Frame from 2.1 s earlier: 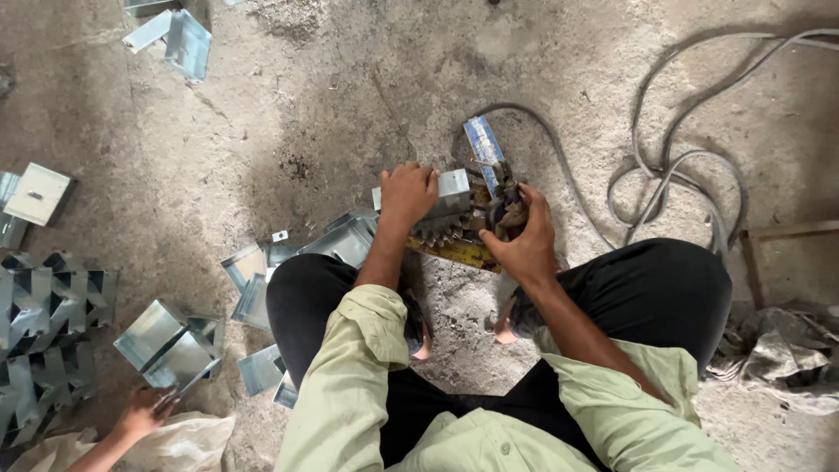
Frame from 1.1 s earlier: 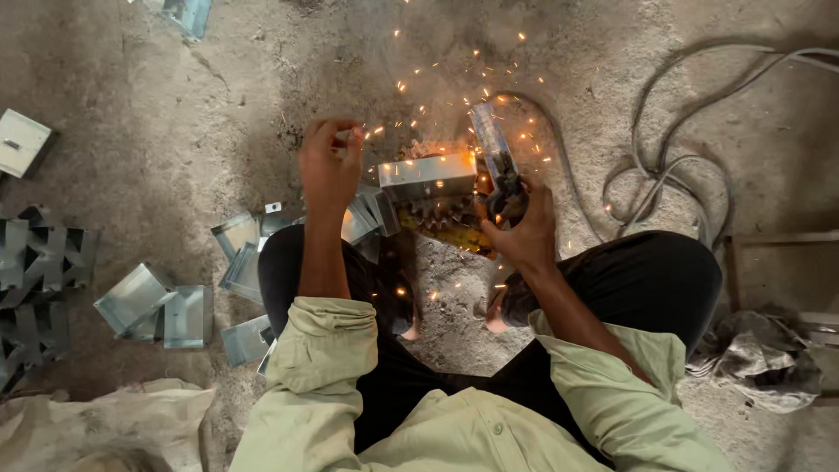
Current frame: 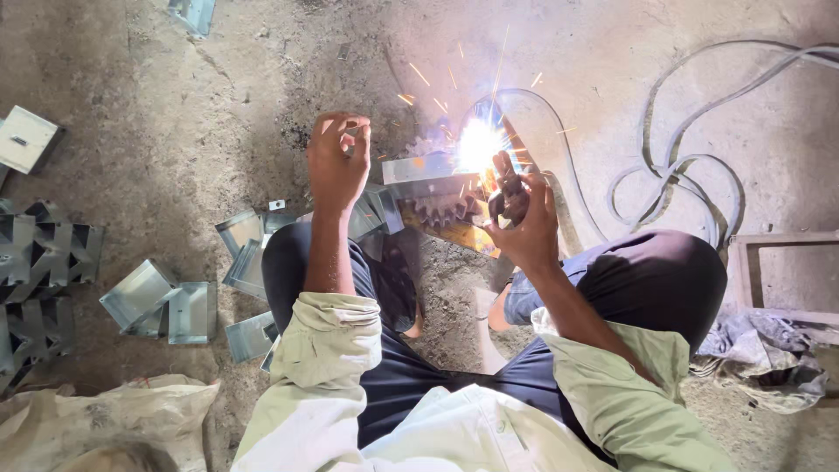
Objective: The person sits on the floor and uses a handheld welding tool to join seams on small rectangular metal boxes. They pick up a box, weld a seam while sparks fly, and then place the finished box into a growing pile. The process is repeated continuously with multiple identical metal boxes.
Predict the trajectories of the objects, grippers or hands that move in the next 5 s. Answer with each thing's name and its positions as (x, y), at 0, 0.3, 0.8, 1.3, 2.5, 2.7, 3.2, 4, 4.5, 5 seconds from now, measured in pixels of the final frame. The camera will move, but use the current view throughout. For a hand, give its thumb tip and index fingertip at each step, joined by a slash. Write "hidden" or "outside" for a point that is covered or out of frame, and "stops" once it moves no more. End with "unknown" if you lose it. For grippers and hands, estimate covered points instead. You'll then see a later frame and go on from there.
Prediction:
handheld welding electrode holder: (509, 194) (526, 191) (532, 191) (510, 198) (506, 189) (505, 190) (505, 189) (504, 190) (510, 188) (503, 191)
small rectangular metal box: (430, 174) (430, 174) (433, 126) (415, 151) (418, 150) stops
left hand: (364, 125)/(363, 119) (350, 119)/(343, 104) (439, 152)/(417, 136) (415, 151)/(416, 153) (417, 149)/(418, 163) stops
right hand: (486, 223)/(521, 178) (500, 215)/(540, 174) (500, 214)/(551, 174) (487, 223)/(520, 175) (484, 212)/(522, 167) (483, 214)/(517, 169) (480, 214)/(515, 168) (481, 216)/(514, 173) (486, 211)/(523, 165) (482, 216)/(516, 171)

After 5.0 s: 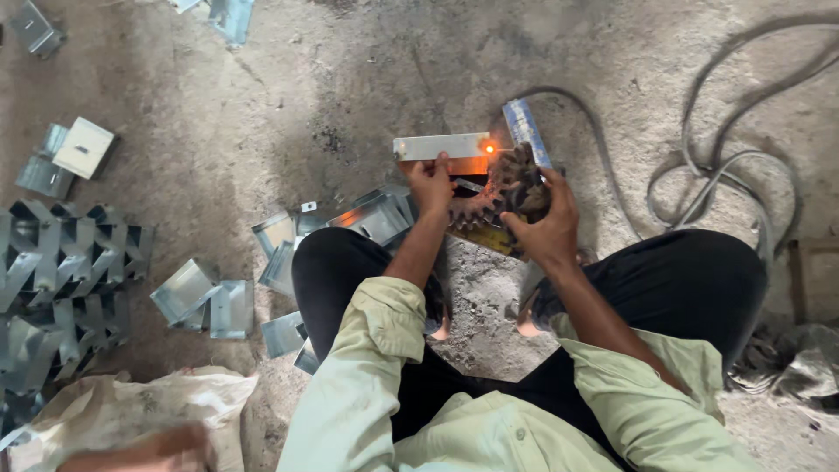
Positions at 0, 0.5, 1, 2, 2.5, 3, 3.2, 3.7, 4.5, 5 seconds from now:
handheld welding electrode holder: (526, 190) (537, 191) (549, 186) (552, 185) (559, 208) (571, 235) (557, 218) (565, 175) (549, 175) (550, 172)
small rectangular metal box: (443, 153) (444, 156) (444, 159) (102, 84) stops
small rectangular metal box: hidden hidden hidden (327, 351) (284, 349) (280, 321) (268, 292) (412, 166) (468, 151) (476, 152)
left hand: (442, 153)/(442, 166) (441, 152)/(440, 159) (442, 152)/(443, 154) (251, 303)/(250, 291) (330, 352)/(329, 344) (292, 318)/(276, 315) (291, 296)/(248, 302) (435, 178)/(446, 139) (469, 169)/(469, 128) (469, 135)/(466, 106)
right hand: (505, 216)/(540, 169) (535, 193)/(551, 162) (518, 208)/(564, 167) (537, 192)/(570, 159) (572, 188)/(560, 193) (579, 208)/(567, 218) (558, 194)/(553, 200) (544, 178)/(565, 164) (520, 198)/(563, 157) (518, 193)/(565, 152)

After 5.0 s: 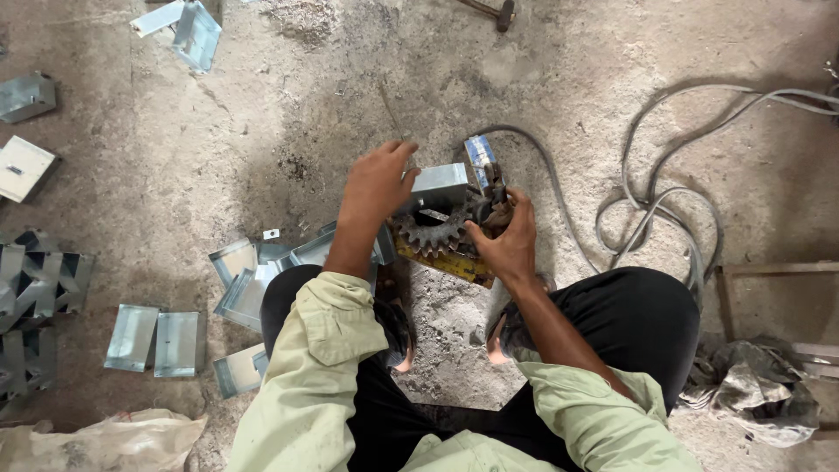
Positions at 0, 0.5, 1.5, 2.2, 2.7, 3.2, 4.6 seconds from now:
left hand: (418, 172)/(414, 145) (411, 171)/(407, 153) outside/(496, 454) (224, 418)/(235, 376) (286, 234)/(250, 211) (304, 122)/(281, 106) (306, 118)/(282, 104)

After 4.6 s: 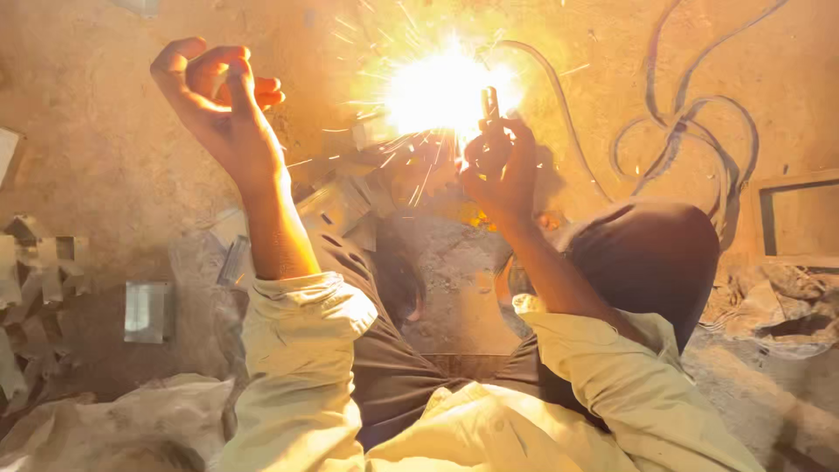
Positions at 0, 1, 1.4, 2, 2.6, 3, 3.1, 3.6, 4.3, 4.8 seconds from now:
handheld welding electrode holder: (490, 142) (496, 143) (487, 147) (477, 165) (478, 156) (478, 166) (479, 166) (475, 160) (490, 147) (492, 148)
small rectangular metal box: (400, 125) (424, 145) (382, 129) (392, 121) (393, 120) (395, 122) (394, 122) (389, 119) (391, 137) (407, 146)
left hand: (230, 64)/(196, 48) (430, 142)/(407, 128) (380, 126)/(373, 120) (388, 125)/(390, 128) (388, 124)/(395, 126) (390, 127)/(395, 129) (391, 127)/(396, 129) (391, 129)/(391, 131) (409, 153)/(408, 144) (413, 128)/(411, 124)
right hand: (460, 161)/(500, 120) (464, 159)/(516, 119) (456, 169)/(503, 123) (454, 183)/(490, 137) (456, 180)/(492, 136) (458, 182)/(490, 138) (457, 183)/(489, 137) (459, 180)/(496, 134) (463, 169)/(504, 127) (466, 167)/(508, 127)

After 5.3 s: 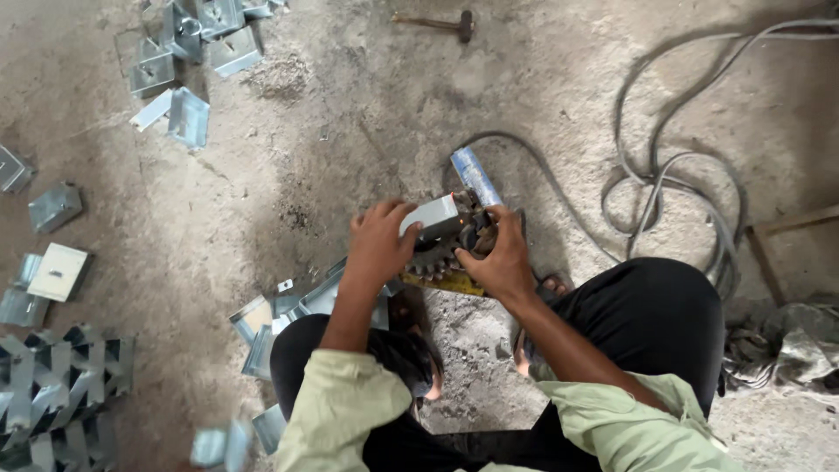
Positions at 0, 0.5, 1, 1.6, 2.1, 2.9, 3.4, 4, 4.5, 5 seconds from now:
small rectangular metal box: (422, 220) (411, 231) (410, 230) (409, 230) (411, 228) (402, 212) (400, 213) (402, 212) (398, 208) (399, 216)
left hand: (416, 224)/(411, 204) (375, 212)/(372, 203) (374, 211)/(367, 196) (343, 204)/(332, 183) (423, 231)/(409, 206) (399, 216)/(403, 217) stops
right hand: (460, 249)/(491, 205) (458, 255)/(484, 214) (461, 251)/(485, 218) (460, 253)/(488, 215) (461, 249)/(495, 211) (453, 255)/(480, 214) (450, 253)/(475, 213) (449, 256)/(473, 215) (447, 252)/(473, 214) (457, 248)/(487, 209)

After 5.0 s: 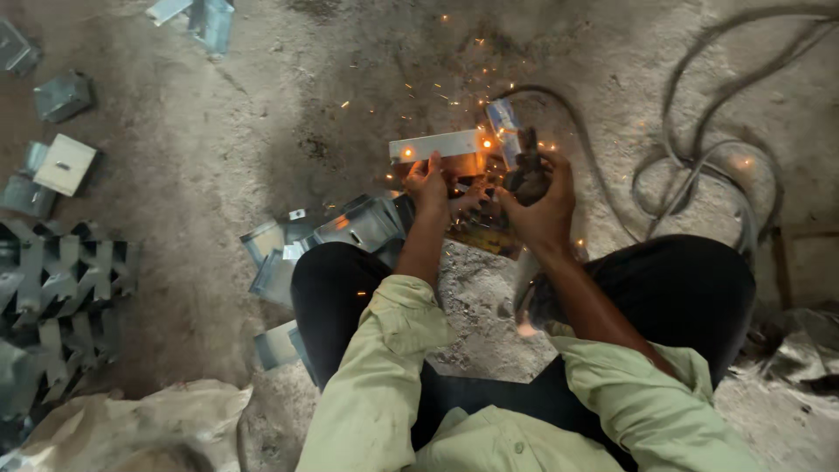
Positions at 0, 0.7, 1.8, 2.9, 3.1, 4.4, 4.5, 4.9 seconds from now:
handheld welding electrode holder: (528, 174) (537, 171) (561, 183) (532, 176) (529, 176) (527, 181) (528, 182) (541, 172)
small rectangular metal box: (437, 152) (73, 105) hidden (99, 26) stops
small rectangular metal box: hidden hidden (293, 340) (459, 161) (461, 160) (462, 168) stops
left hand: (438, 151)/(445, 156) (78, 125)/(30, 110) (296, 342)/(293, 335) (442, 180)/(452, 141) (449, 179)/(449, 130) (429, 135)/(424, 108) (428, 135)/(423, 109) (404, 109)/(387, 81)
right hand: (501, 191)/(542, 155) (510, 190)/(549, 155) (572, 156)/(558, 171) (504, 195)/(550, 161) (502, 196)/(542, 158) (501, 200)/(537, 164) (502, 200)/(537, 163) (512, 191)/(555, 157)

